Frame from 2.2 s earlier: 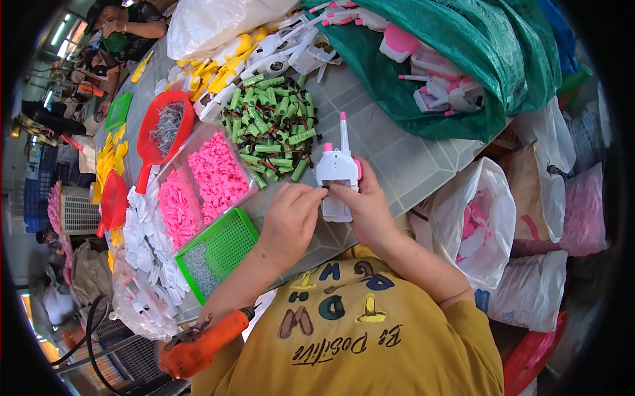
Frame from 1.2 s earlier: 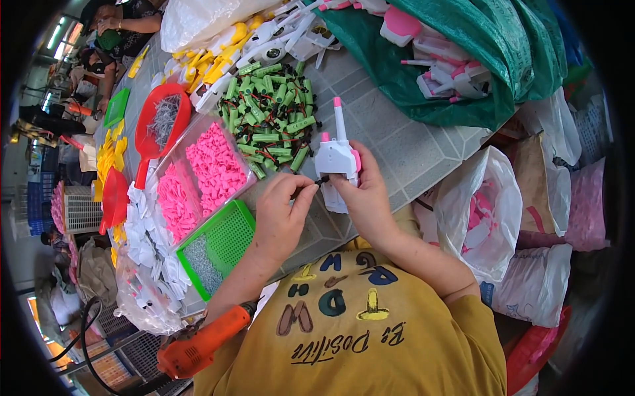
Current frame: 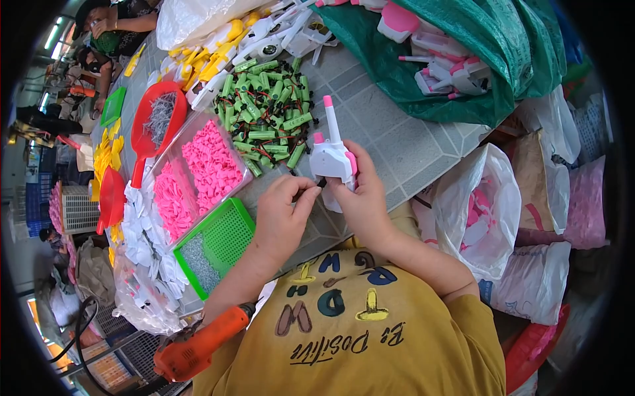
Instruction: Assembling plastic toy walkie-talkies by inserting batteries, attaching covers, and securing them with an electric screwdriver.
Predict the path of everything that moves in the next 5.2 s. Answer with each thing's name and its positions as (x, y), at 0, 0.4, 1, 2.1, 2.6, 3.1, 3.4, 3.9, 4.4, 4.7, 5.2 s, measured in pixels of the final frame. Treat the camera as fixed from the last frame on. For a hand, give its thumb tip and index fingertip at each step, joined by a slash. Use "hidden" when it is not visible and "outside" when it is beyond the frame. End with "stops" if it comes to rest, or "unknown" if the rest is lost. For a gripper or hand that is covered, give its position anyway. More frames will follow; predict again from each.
white and pink toy walkie-talkie: (333, 165) (332, 167) (348, 157) (336, 159) (338, 160) (337, 160) (340, 161) (340, 166) (331, 181) (332, 184) (327, 183)
green battery pack with wire: (310, 188) hidden hidden (339, 180) (334, 180) (337, 184) (343, 183) (345, 191) hidden hidden hidden
left hand: (315, 193)/(310, 188) (314, 190)/(308, 186) (323, 202)/(325, 184) (336, 191)/(330, 178) (333, 194)/(328, 172) (333, 198)/(329, 174) (330, 199)/(321, 176) (341, 199)/(310, 160) (304, 186)/(302, 162) (303, 193)/(302, 173) (294, 193)/(293, 178)
right hand: (329, 178)/(340, 142) (328, 179)/(339, 146) (336, 181)/(346, 140) (350, 192)/(338, 141) (347, 190)/(341, 139) (346, 193)/(339, 142) (342, 189)/(339, 144) (340, 188)/(335, 149) (339, 198)/(328, 161) (342, 197)/(331, 164) (338, 203)/(324, 166)

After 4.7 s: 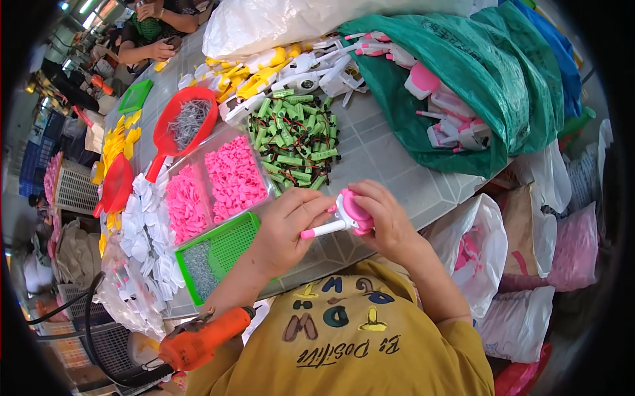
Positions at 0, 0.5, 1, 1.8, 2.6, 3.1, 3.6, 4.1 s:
white and pink toy walkie-talkie: (351, 213) (347, 211) (343, 209) (329, 202) (329, 202) (328, 200) (327, 198) (327, 192)
green battery pack with wire: hidden hidden (349, 232) (335, 219) (334, 218) (334, 217) (334, 215) (334, 209)
left hand: (326, 217)/(330, 198) (320, 215)/(322, 202) (311, 214)/(307, 180) (298, 199)/(297, 192) (301, 203)/(297, 196) (299, 202)/(297, 196) (299, 203)/(296, 197) (297, 196)/(296, 192)
right hand: (354, 227)/(354, 196) (350, 231)/(347, 196) (340, 231)/(330, 193) (330, 218)/(325, 180) (331, 217)/(326, 181) unknown

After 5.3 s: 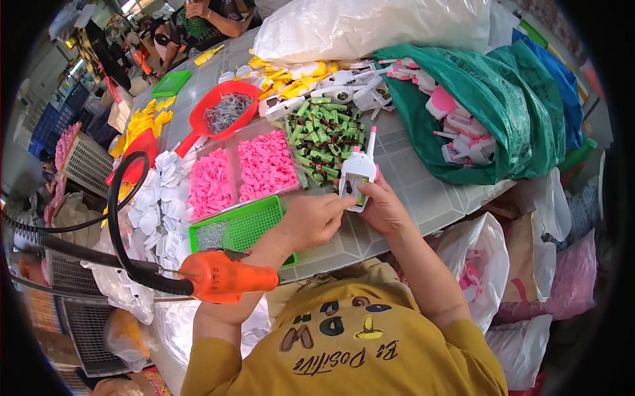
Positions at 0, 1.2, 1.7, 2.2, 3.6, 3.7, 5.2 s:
white and pink toy walkie-talkie: (357, 177) (355, 149) (347, 159) (349, 160) (365, 168) (365, 168) (359, 178)
green battery pack with wire: (359, 193) (360, 165) (353, 172) (357, 173) hidden hidden hidden
left hand: (338, 216)/(355, 199) (324, 196)/(328, 164) (183, 202)/(181, 198) (183, 215)/(173, 202) (348, 208)/(337, 166) (350, 208)/(338, 167) (340, 203)/(341, 170)
right hand: (359, 185)/(356, 158) (357, 159)/(352, 129) (350, 168)/(340, 142) (353, 166)/(342, 144) (362, 182)/(365, 155) (363, 181)/(366, 155) (376, 186)/(392, 168)

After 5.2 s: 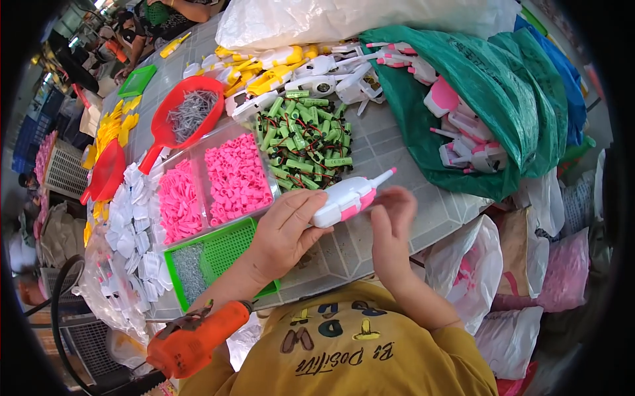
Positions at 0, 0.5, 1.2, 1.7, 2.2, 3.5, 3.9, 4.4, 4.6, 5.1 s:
white and pink toy walkie-talkie: (344, 201) (336, 233) (302, 237) (306, 244) (303, 245) (301, 246) (304, 241) (332, 248) (361, 255) (470, 270)
white plastic battery cover: (328, 205) (329, 231) (286, 241) (293, 246) (291, 247) hidden (289, 239) (318, 246) (349, 249) hidden
orange electric screwdriver: (195, 341) (195, 341) (163, 303) (156, 275) (162, 285) (229, 265) (193, 322) stops
left hand: (323, 229)/(322, 195) (329, 247)/(332, 216) (205, 302)/(196, 268) (193, 261)/(177, 254) (192, 268)/(176, 260) (271, 261)/(260, 252) (216, 304)/(241, 268) (315, 265)/(319, 235) (325, 271)/(330, 231) (316, 251)/(318, 241)
right hand: (364, 208)/(383, 183) (342, 245)/(333, 209) (304, 249)/(290, 232) (305, 262)/(292, 242) (307, 263)/(292, 243) (302, 266)/(289, 244) (311, 254)/(305, 218) (336, 265)/(331, 230) (372, 269)/(376, 234) (477, 260)/(480, 260)

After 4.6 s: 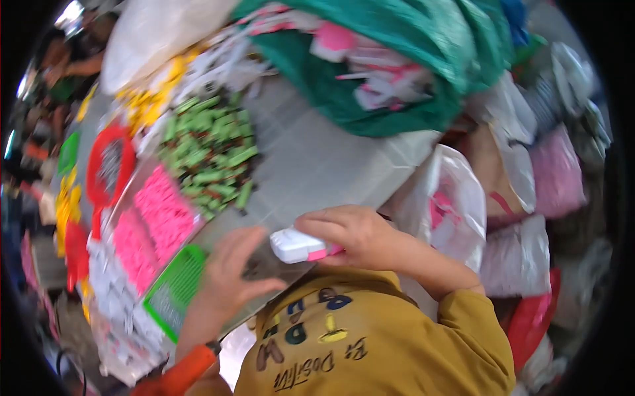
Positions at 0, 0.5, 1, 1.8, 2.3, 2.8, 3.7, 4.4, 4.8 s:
white and pink toy walkie-talkie: (303, 246) (450, 207) hidden hidden hidden hidden hidden hidden hidden
white and pink toy walkie-talkie: (333, 42) (333, 42) (330, 44) (308, 147) (269, 184) (258, 198) (255, 206) stops
green battery pack with wire: hidden hidden hidden hidden (208, 198) (245, 224) (244, 227) (242, 233) (242, 234)
left hand: (272, 274)/(257, 234) (256, 257)/(254, 247) (265, 264)/(262, 256) (198, 202)/(198, 194) (212, 205)/(206, 193) (244, 232)/(245, 219) (239, 243)/(239, 228) (240, 244)/(238, 237) (243, 241)/(237, 233)
right hand: (323, 255)/(309, 219) (453, 194)/(457, 193) (332, 47)/(329, 51) (346, 138)/(296, 138) (295, 161)/(260, 175) (267, 200)/(257, 187) (256, 213)/(252, 198) (254, 220)/(252, 198) (252, 221)/(253, 204)

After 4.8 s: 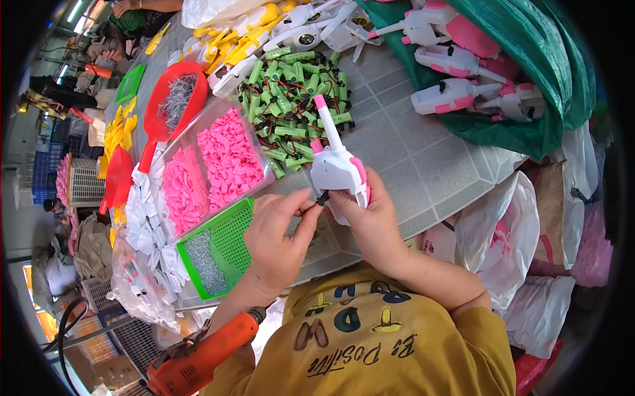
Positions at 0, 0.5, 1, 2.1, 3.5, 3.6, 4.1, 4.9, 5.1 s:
white and pink toy walkie-talkie: (339, 177) (342, 181) (337, 187) (332, 191) (347, 177) (342, 183) (337, 195) (335, 196) (343, 175)
green battery pack with wire: (316, 202) (312, 201) (313, 202) (314, 204) (328, 215) (316, 207) (319, 207) (327, 198) (329, 195)
left hand: (313, 209)/(311, 200) (303, 207)/(302, 201) (306, 207)/(305, 199) (303, 208)/(305, 200) (321, 222)/(322, 211) (308, 211)/(311, 200) (311, 213)/(312, 202) (313, 224)/(324, 211) (320, 223)/(330, 205)
right hand: (330, 191)/(334, 173) (336, 188)/(336, 171) (333, 196)/(329, 180) (325, 206)/(326, 187) (335, 205)/(339, 169) (339, 202)/(338, 175) (334, 208)/(334, 191) (334, 213)/(337, 199) (341, 187)/(341, 170)

